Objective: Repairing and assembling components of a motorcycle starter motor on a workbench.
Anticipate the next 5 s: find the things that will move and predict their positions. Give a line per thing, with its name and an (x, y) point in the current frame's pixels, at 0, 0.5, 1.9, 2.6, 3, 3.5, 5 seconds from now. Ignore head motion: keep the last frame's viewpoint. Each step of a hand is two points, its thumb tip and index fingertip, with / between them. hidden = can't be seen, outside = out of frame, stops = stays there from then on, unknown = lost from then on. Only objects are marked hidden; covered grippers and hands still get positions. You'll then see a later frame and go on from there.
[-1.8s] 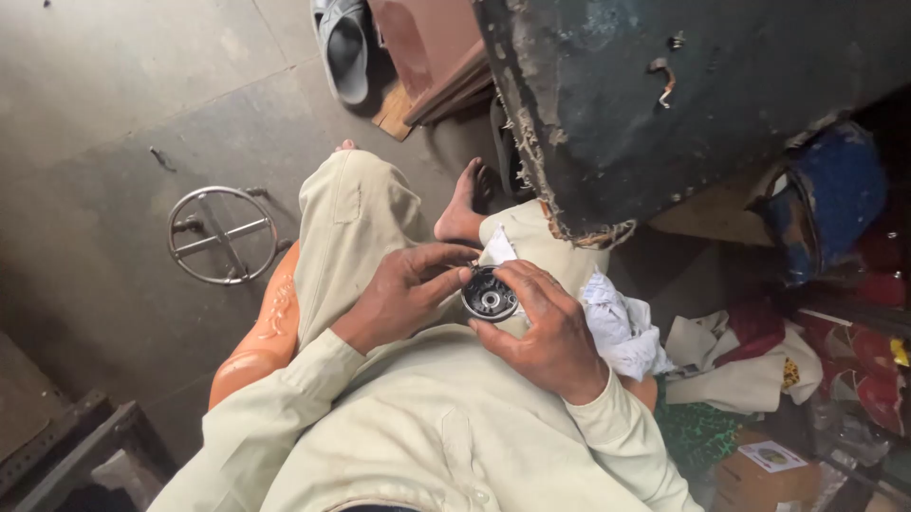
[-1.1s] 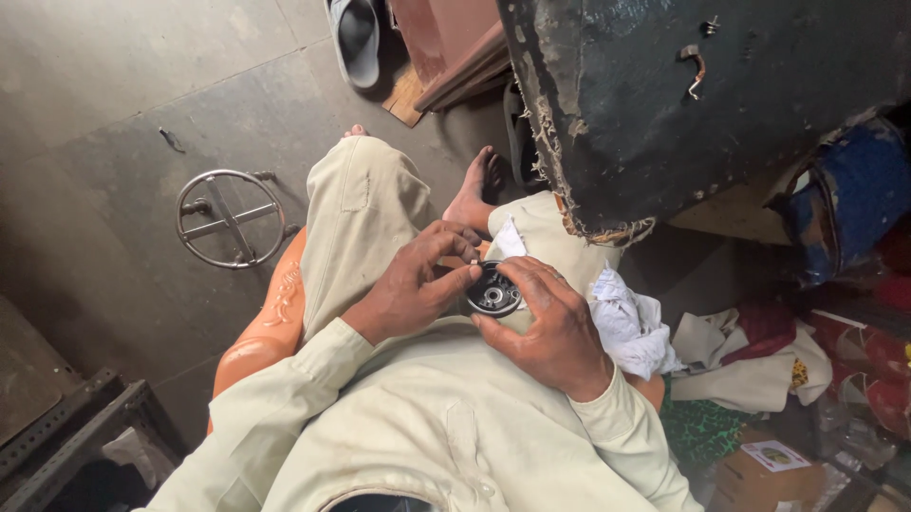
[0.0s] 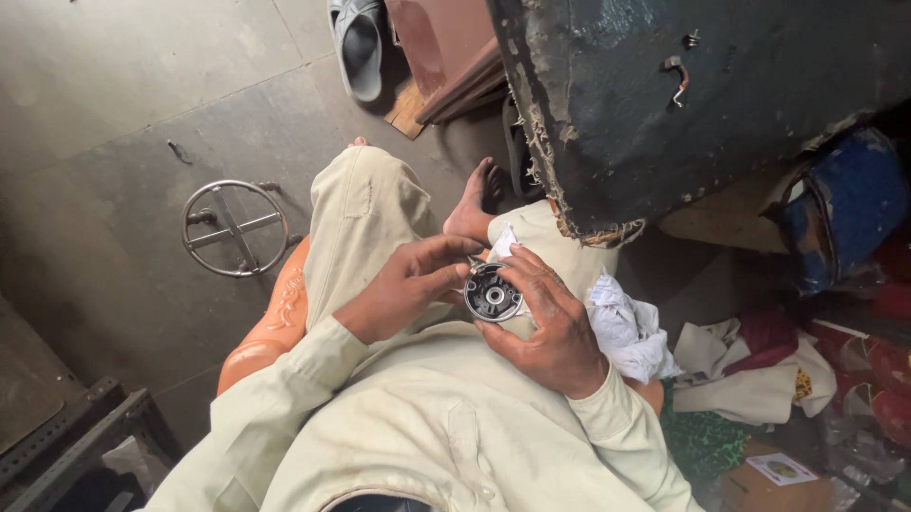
round metal starter motor end cap: (492, 293) (485, 288) (489, 279) (489, 283) (483, 272) (484, 259) (490, 255)
black plastic brush holder plate: (492, 292) (485, 288) (570, 299) (534, 274) (512, 260) hidden (520, 295)
left hand: (465, 269)/(481, 255) (466, 261)/(486, 244) (464, 267)/(484, 221) (466, 263)/(496, 226) (459, 254)/(479, 224) (472, 264)/(472, 207) (469, 250)/(474, 208)
right hand: (485, 325)/(502, 268) (483, 316)/(498, 272) (579, 287)/(562, 271) (501, 268)/(481, 230) (503, 272)/(503, 256) (485, 264)/(491, 248) (529, 243)/(516, 230)

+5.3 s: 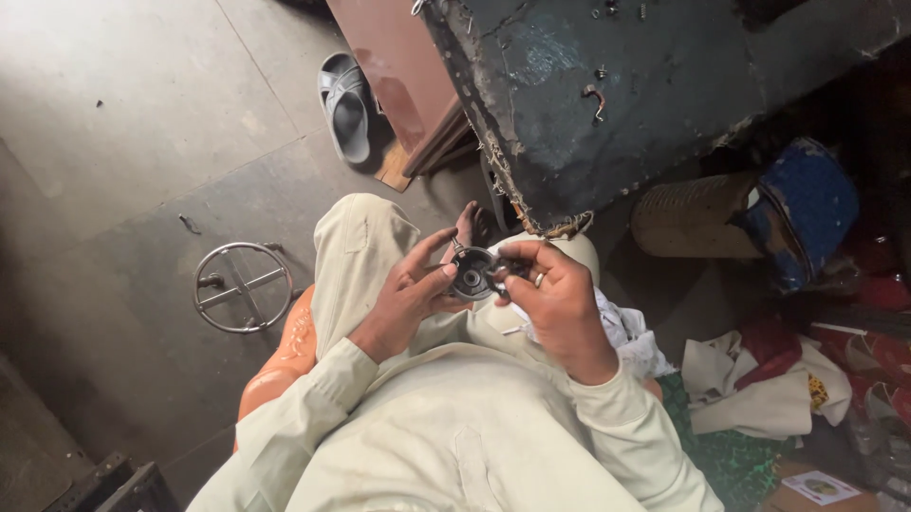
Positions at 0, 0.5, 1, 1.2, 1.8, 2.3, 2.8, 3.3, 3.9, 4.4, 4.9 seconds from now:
round metal starter motor end cap: (473, 273) (471, 279) (469, 279) (469, 279) (469, 283) (470, 283) (469, 289) (462, 292) (454, 295) (449, 292) (456, 296)
black plastic brush holder plate: (498, 277) (473, 273) (470, 275) (470, 276) (467, 278) (469, 281) (469, 288) (462, 291) stops
left hand: (450, 269)/(454, 234) (453, 273)/(457, 229) (446, 275)/(452, 229) (446, 272)/(452, 226) (449, 273)/(457, 233) (447, 273)/(457, 234) (461, 307)/(466, 243) (452, 307)/(465, 241) (449, 292)/(464, 282) (443, 287)/(454, 275) (453, 311)/(467, 273)
right hand: (507, 277)/(497, 255) (473, 279)/(472, 250) (478, 290)/(486, 259) (480, 283)/(492, 262) (478, 281)/(478, 263) (477, 275)/(483, 259) (481, 275)/(487, 264) (479, 285)/(478, 274) (468, 285)/(471, 280) (471, 290)/(464, 276) (474, 289)/(470, 273)

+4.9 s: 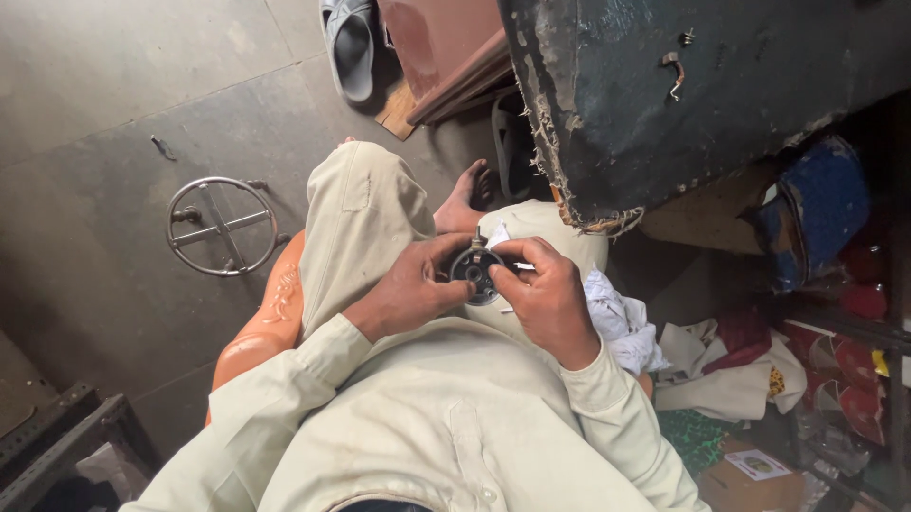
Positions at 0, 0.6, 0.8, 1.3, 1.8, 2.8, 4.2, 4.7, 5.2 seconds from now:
round metal starter motor end cap: (475, 274) (474, 277) (474, 277) (474, 277) (478, 283) (470, 299) (466, 207) (621, 111) (631, 111)
black plastic brush holder plate: (475, 273) (474, 276) (474, 276) (474, 276) (478, 282) (472, 300) (470, 211) (632, 115) (642, 114)
carbon brush with copper lead: (678, 73) (678, 73) (678, 73) (678, 73) (678, 73) (678, 73) (678, 73) (688, 115) (697, 156)
left hand: (470, 291)/(490, 252) (467, 275)/(483, 262) (469, 275)/(483, 261) (470, 273)/(488, 261) (451, 255)/(486, 264) (445, 277)/(475, 273) (429, 193)/(457, 173) (609, 85)/(615, 68) (639, 94)/(639, 47)
right hand: (495, 271)/(493, 252) (490, 274)/(487, 261) (491, 274)/(488, 261) (484, 267)/(484, 251) (503, 279)/(500, 266) (665, 274)/(666, 261) (696, 167)/(698, 151) (680, 146)/(681, 134) (721, 164)/(726, 149)

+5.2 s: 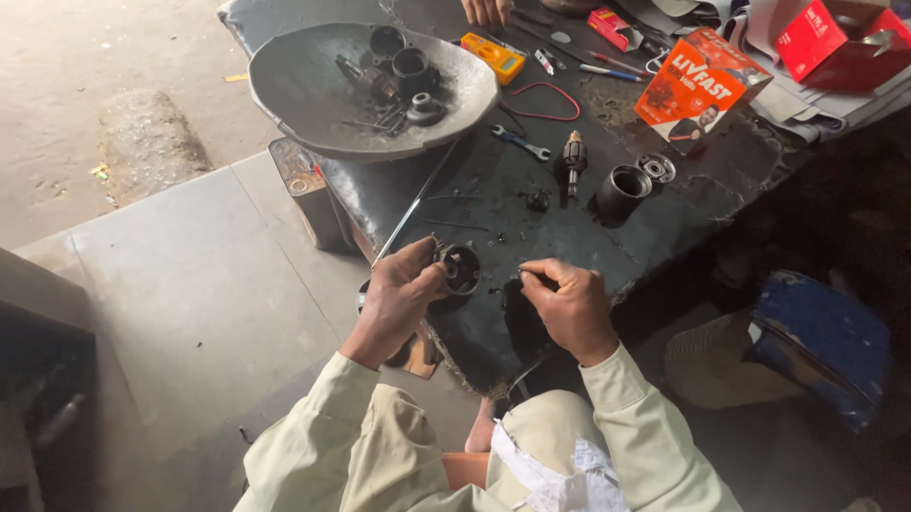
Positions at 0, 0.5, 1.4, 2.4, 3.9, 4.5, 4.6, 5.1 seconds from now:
carbon brush with copper lead: (522, 274) (528, 282) (544, 285) (539, 295) (501, 309) (488, 288) (486, 284) (476, 268)
left hand: (442, 263)/(446, 239) (439, 266)/(428, 231) (488, 302)/(484, 299) (494, 315)/(478, 306) (491, 317)/(495, 303) (486, 303)/(483, 292) (486, 303)/(482, 292) (447, 289)/(437, 269)
right hand: (525, 275)/(524, 266) (527, 283)/(526, 275) (546, 289)/(541, 285) (540, 299)/(534, 294) (510, 308)/(503, 307) (498, 306)/(494, 292) (505, 305)/(495, 292) (487, 264)/(490, 255)

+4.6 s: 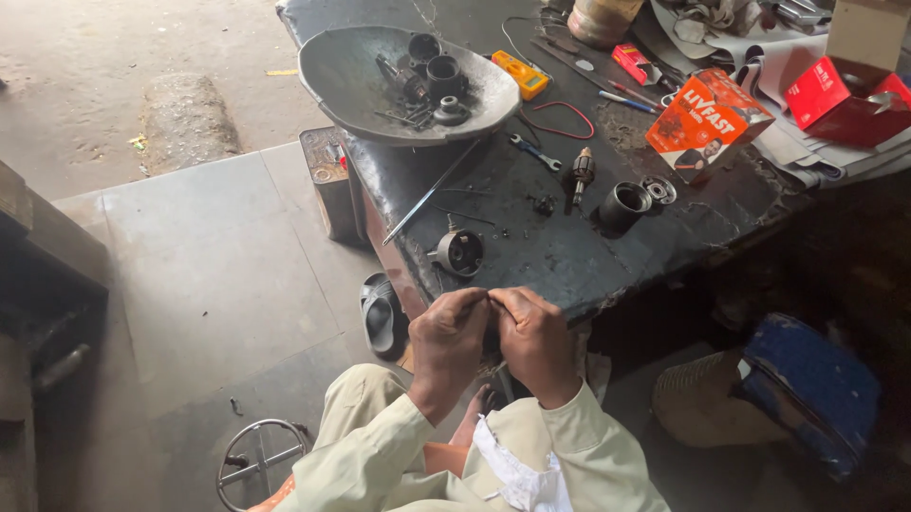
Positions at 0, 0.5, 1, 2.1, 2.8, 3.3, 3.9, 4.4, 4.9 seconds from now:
carbon brush with copper lead: (486, 284) (479, 268) (477, 250) hidden hidden hidden hidden hidden hidden
left hand: (483, 301)/(480, 291) (447, 284)/(441, 264) (464, 290)/(447, 238) (460, 285)/(441, 237) (461, 286)/(443, 237) (461, 285)/(443, 236) (464, 285)/(444, 237) (467, 284)/(447, 237) (458, 288)/(440, 239)
right hand: (501, 304)/(493, 291) (489, 266)/(492, 258) (481, 261)/(480, 251) (474, 260)/(477, 253) stops

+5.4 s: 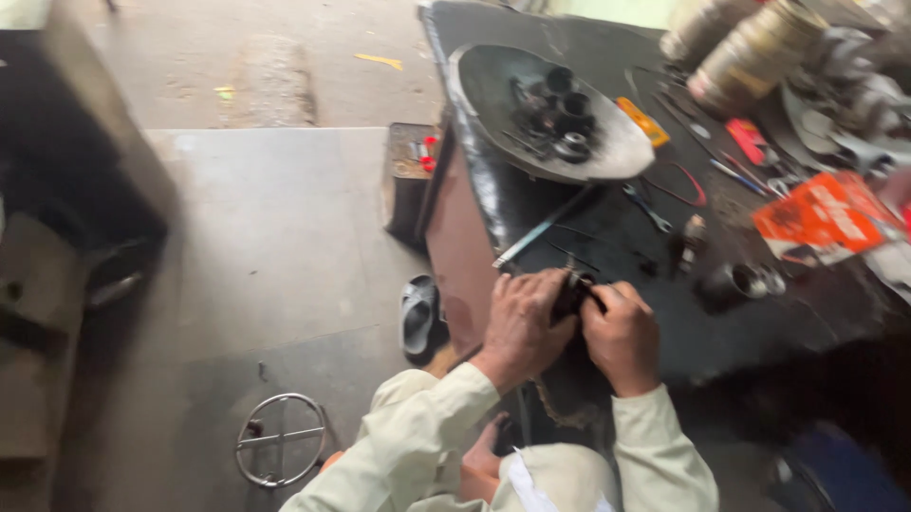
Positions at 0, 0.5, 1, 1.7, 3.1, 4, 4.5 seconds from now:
round metal starter motor end cap: (574, 293) (575, 293) (569, 288) (438, 374) (475, 430) stops
black plastic brush holder plate: hidden hidden (571, 287) (438, 374) (475, 430) stops
long screwdriver with orange handle: (549, 222) (549, 222) (549, 222) (555, 224) (701, 446) (651, 465) (645, 468)
left hand: (572, 325)/(566, 270) (571, 321)/(569, 272) (569, 317)/(557, 259) (446, 406)/(445, 359) (488, 463)/(471, 398) (497, 461)/(480, 403) (494, 460)/(478, 403)
right hand: (589, 295)/(590, 288) (589, 299)/(593, 290) (612, 305)/(612, 303) (558, 207)/(565, 216) (613, 446)/(637, 422) (569, 454)/(582, 435) (560, 455)/(577, 439)

